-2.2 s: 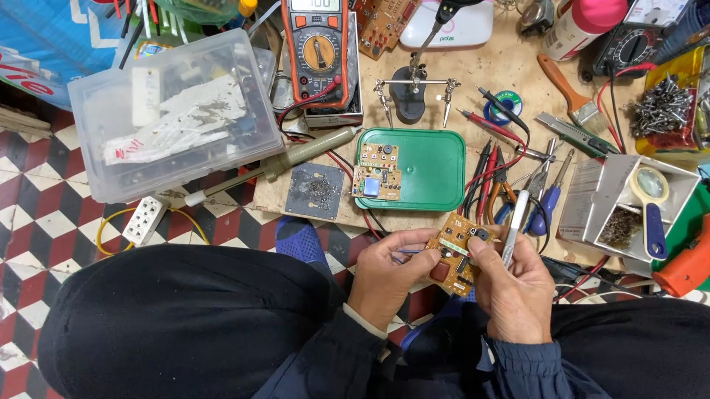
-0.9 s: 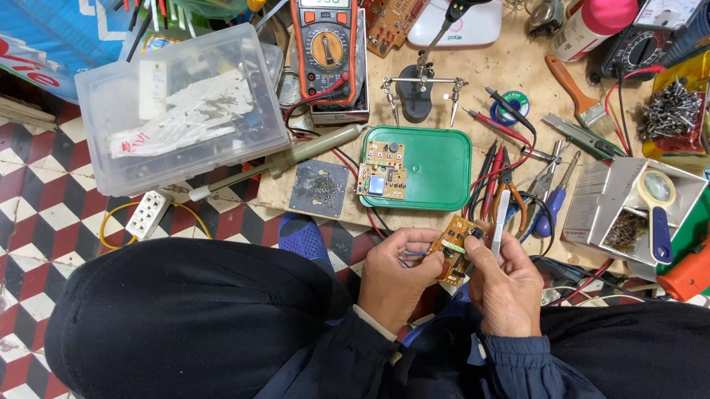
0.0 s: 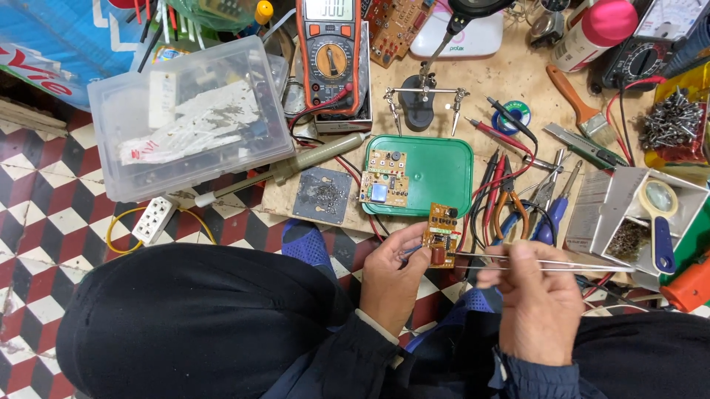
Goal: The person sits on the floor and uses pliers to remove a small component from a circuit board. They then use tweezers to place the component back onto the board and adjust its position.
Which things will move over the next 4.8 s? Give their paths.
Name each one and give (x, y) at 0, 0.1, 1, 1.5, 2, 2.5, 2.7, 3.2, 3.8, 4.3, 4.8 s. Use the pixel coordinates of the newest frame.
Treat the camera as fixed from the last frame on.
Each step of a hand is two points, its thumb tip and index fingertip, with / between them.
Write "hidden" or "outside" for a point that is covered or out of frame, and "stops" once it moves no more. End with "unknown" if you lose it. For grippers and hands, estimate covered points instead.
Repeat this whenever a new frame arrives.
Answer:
brown circuit board with red capacitor: (442, 235) (439, 235) (437, 227) (437, 228) (434, 218) (441, 185) stops
metal tweezers: (544, 264) (536, 265) (508, 261) (508, 262) (515, 255) (535, 245) (537, 243) (520, 244) (511, 246) (528, 247) (601, 173)
tiny electronic component: hidden hidden hidden hidden hidden (473, 222) (479, 225) (468, 240) hidden hidden hidden
left hand: (425, 249)/(429, 225) (423, 248)/(427, 224) (425, 246)/(418, 223) (427, 249)/(421, 223) (421, 237)/(418, 213) (424, 200)/(419, 172) (432, 205)/(427, 177) (453, 226)/(482, 224) (458, 238)/(459, 233) (440, 222)/(437, 217) outside/(709, 79)
right hand: (518, 246)/(512, 249) (502, 251)/(501, 254) (468, 246)/(476, 243) (466, 244)/(473, 244) (478, 239)/(486, 239) (517, 235)/(515, 236) (522, 238)/(529, 236) (513, 244)/(518, 259) (490, 243)/(477, 244) (511, 236)/(505, 236) (477, 196)/(482, 190)

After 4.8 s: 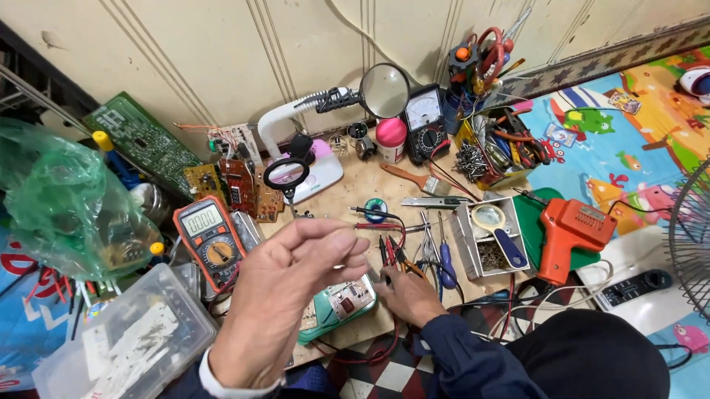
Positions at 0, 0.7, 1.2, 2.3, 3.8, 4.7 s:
orange-handled needle-nose pliers: (402, 258) (401, 259) (416, 281) (353, 167) (331, 176) (328, 210)
tiny electronic component: hidden hidden hidden (317, 179) (311, 195) hidden
left hand: (346, 237)/(353, 231) (313, 218)/(321, 213) (320, 213)/(330, 202) (307, 183)/(310, 161) (304, 195)/(309, 193) (281, 189)/(289, 188)
right hand: (376, 285)/(383, 275) (403, 262)/(410, 260) (421, 273)/(408, 293) (322, 181)/(322, 178) (314, 190)/(316, 199) (320, 223)/(311, 209)

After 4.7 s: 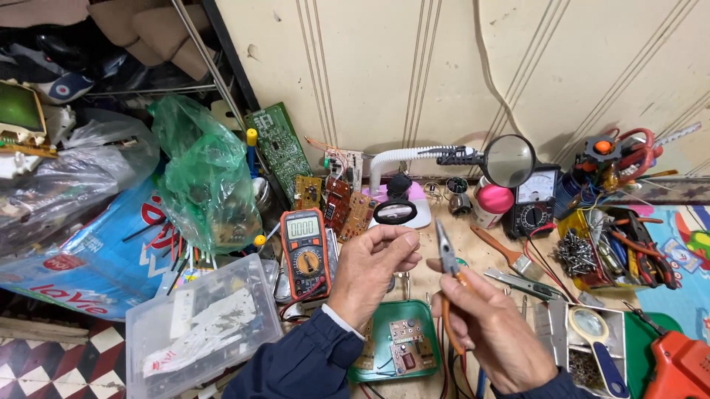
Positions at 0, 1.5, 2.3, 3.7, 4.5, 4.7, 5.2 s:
right hand: (441, 282)/(427, 262) (436, 291)/(437, 321) (440, 294)/(439, 318) (438, 294)/(434, 317) (439, 292)/(438, 321) (441, 294)/(432, 285) (440, 295)/(432, 276)

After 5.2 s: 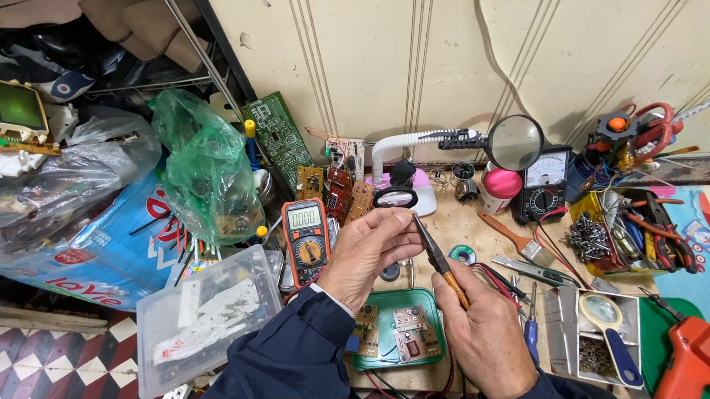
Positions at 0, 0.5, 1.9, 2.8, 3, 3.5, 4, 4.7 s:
right hand: (439, 281)/(431, 262) (433, 280)/(434, 307) (432, 278)/(415, 286) (429, 284)/(417, 296) (429, 281)/(413, 289) (430, 280)/(409, 284) (431, 279)/(412, 285) (432, 281)/(432, 306)

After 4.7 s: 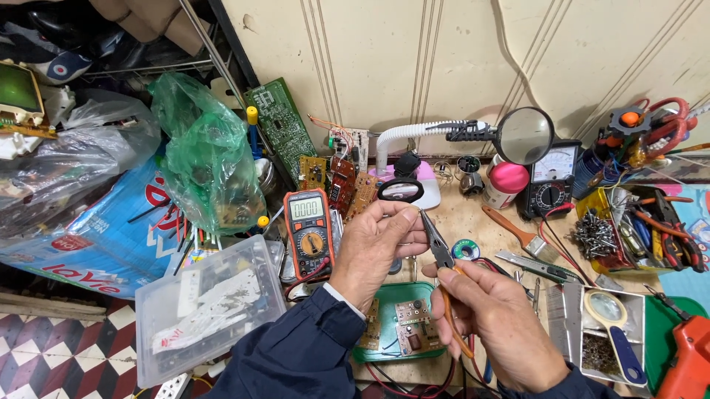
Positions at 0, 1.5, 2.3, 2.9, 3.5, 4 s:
orange-handled needle-nose pliers: (445, 263) (446, 263) (444, 260) (444, 266) (462, 250) (461, 252)
right hand: (439, 274)/(439, 300) (439, 274)/(439, 314) (441, 271)/(438, 296) (443, 275)/(430, 289) (462, 260)/(436, 258) (458, 261)/(440, 274)

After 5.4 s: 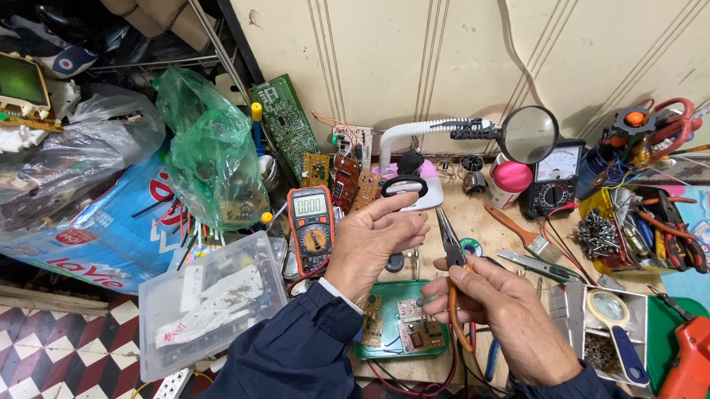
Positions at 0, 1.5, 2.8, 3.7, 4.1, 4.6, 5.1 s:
orange-handled needle-nose pliers: (456, 260) (450, 267) (452, 270) (445, 271) (445, 269) (447, 263) (447, 264)
tiny electronic component: (427, 216) (423, 219) (425, 219) (415, 208) (414, 208) (423, 212) (417, 213)
left hand: (421, 220)/(418, 196) (419, 222)/(418, 199) (415, 217)/(421, 222) (404, 210)/(410, 207) (402, 211)/(409, 205) (411, 213)/(411, 199) (408, 213)/(411, 199)
right hand: (453, 269)/(434, 288) (444, 276)/(445, 313) (444, 275)/(447, 317) (445, 279)/(428, 290) (443, 277)/(430, 291) (444, 270)/(431, 282) (443, 279)/(442, 251)

